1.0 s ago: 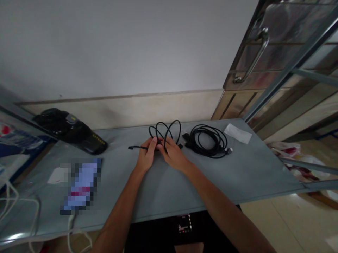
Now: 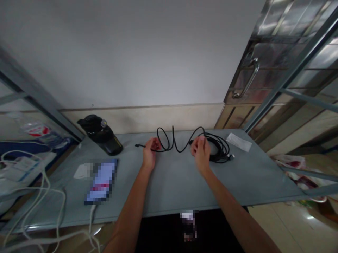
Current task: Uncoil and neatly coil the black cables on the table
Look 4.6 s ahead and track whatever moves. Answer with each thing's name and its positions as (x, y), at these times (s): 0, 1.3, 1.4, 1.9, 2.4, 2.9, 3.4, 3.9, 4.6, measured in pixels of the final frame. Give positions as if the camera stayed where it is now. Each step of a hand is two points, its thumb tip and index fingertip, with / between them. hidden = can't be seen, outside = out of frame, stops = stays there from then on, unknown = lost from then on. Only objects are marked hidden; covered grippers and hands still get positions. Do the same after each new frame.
black cable: (174, 141) (158, 148) (159, 147) (167, 145) (173, 151) (173, 157) (173, 159) (174, 162) (176, 164)
left hand: (153, 137)/(159, 140) (146, 138)/(150, 138) (145, 137)/(150, 138) (160, 139)/(157, 136) (163, 144)/(159, 138) (166, 146)/(166, 142) (168, 148)/(168, 143) (172, 148)/(172, 147) (161, 138)/(162, 141)
right hand: (202, 135)/(196, 145) (164, 153)/(163, 154) (162, 156)/(161, 157) (163, 159)/(162, 157) (164, 165)/(170, 165) (172, 145)/(175, 152) (175, 144)/(175, 146) (174, 145)/(173, 146) (205, 157)/(206, 152)

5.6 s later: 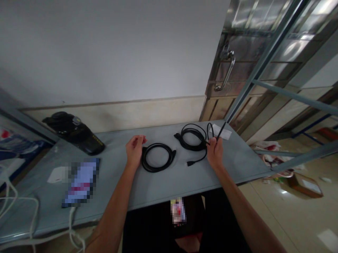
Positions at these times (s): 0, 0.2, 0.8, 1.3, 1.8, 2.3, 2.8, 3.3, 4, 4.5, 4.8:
black cable: (209, 139) (213, 135) (182, 121) (160, 126) (182, 109) (206, 116) (161, 124) (151, 135) (158, 132) stops
left hand: (142, 135)/(145, 138) (143, 135)/(145, 138) (168, 151)/(164, 138) (149, 140)/(154, 141) (116, 133)/(126, 138) (122, 132)/(129, 139) (137, 131)/(142, 138) (145, 134)/(148, 137) (151, 134)/(155, 137) (157, 139)/(158, 136) (160, 144)/(159, 138)
right hand: (213, 137)/(212, 142) (223, 132)/(220, 139) (200, 110)/(194, 125) (168, 125)/(166, 132) (270, 105)/(259, 117) outside/(333, 125) (191, 121)/(185, 122) (155, 145)/(143, 140) (153, 144)/(153, 139) (158, 144)/(154, 138) (161, 139)/(158, 138)

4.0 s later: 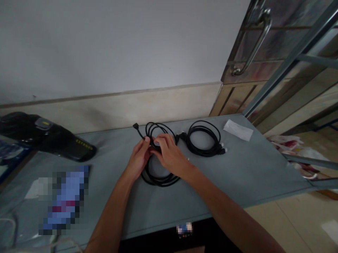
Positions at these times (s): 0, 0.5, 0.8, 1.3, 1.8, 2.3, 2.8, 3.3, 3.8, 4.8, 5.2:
black cable: (158, 136) (159, 134) (157, 134) (164, 134) (158, 157) (163, 151) (164, 155) stops
left hand: (149, 139)/(155, 141) (157, 146)/(158, 140) (161, 150)/(160, 142) (155, 150)/(157, 145) (152, 148)/(153, 146) (150, 149)/(154, 146) (139, 139)/(146, 140) (153, 149)/(155, 143) (154, 149)/(157, 147) (149, 144)/(150, 145) (150, 144)/(151, 146)
right hand: (153, 151)/(152, 144) (159, 149)/(154, 142) (162, 144)/(159, 143) (162, 151)/(158, 149) (149, 181)/(154, 171) (153, 170)/(161, 166) (150, 182)/(162, 171) (152, 182)/(158, 170) (152, 181)/(158, 171) (199, 158)/(199, 153) (203, 155)/(201, 152)

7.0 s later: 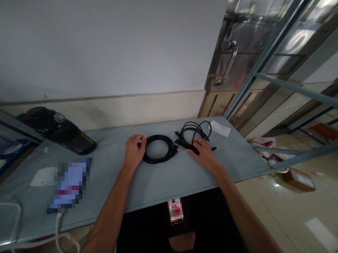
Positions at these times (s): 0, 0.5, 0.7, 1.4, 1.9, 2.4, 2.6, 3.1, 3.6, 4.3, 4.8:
black cable: (196, 135) (212, 133) (229, 127) (251, 130) (311, 139) (272, 145) (222, 141) (183, 165) (172, 170) (161, 185) (163, 136)
left hand: (146, 137)/(147, 140) (145, 137)/(147, 139) (145, 137)/(146, 138) (197, 158)/(199, 154) (187, 166)/(191, 167) (191, 211)/(191, 209) (156, 199)/(152, 199) (30, 172)/(36, 177) (81, 171)/(90, 171) (152, 172)/(152, 181) (148, 124)/(151, 132)
right hand: (188, 150)/(189, 146) (223, 134)/(217, 143) (244, 125)/(239, 136) unknown

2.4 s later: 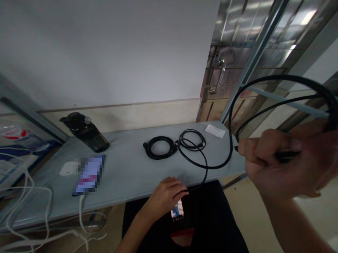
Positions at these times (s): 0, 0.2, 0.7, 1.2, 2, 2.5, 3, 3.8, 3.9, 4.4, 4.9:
black cable: (233, 130) (204, 130) (180, 150) (172, 156) (164, 168) (165, 133) (160, 129) (161, 136) (160, 135) (159, 135) (157, 138)
left hand: (188, 194)/(189, 194) (160, 178)/(157, 181) (75, 154)/(77, 159) (106, 156)/(111, 159) (157, 159)/(157, 168) (154, 124)/(156, 131) unknown
right hand: outside/(293, 150) (278, 124)/(238, 138) (295, 115)/(287, 133) (236, 132)/(235, 143) (167, 157)/(165, 165) (169, 118)/(165, 129) (151, 143)/(157, 139) (154, 148)/(160, 147) (158, 144)/(159, 145) (163, 134)/(160, 133) (164, 133)/(162, 133)

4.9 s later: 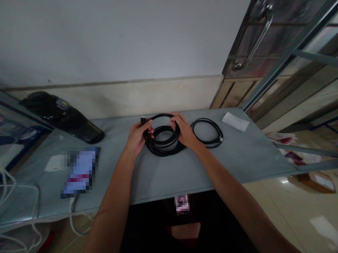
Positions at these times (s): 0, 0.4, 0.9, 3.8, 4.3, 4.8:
black cable: (162, 130) (164, 134) (166, 136) stops
left hand: (154, 121)/(153, 120) (155, 129)/(153, 126) (155, 131)/(155, 127) unknown
right hand: (171, 124)/(168, 124) (171, 125)/(170, 117) (177, 120)/(177, 117) (172, 123)/(172, 124) stops

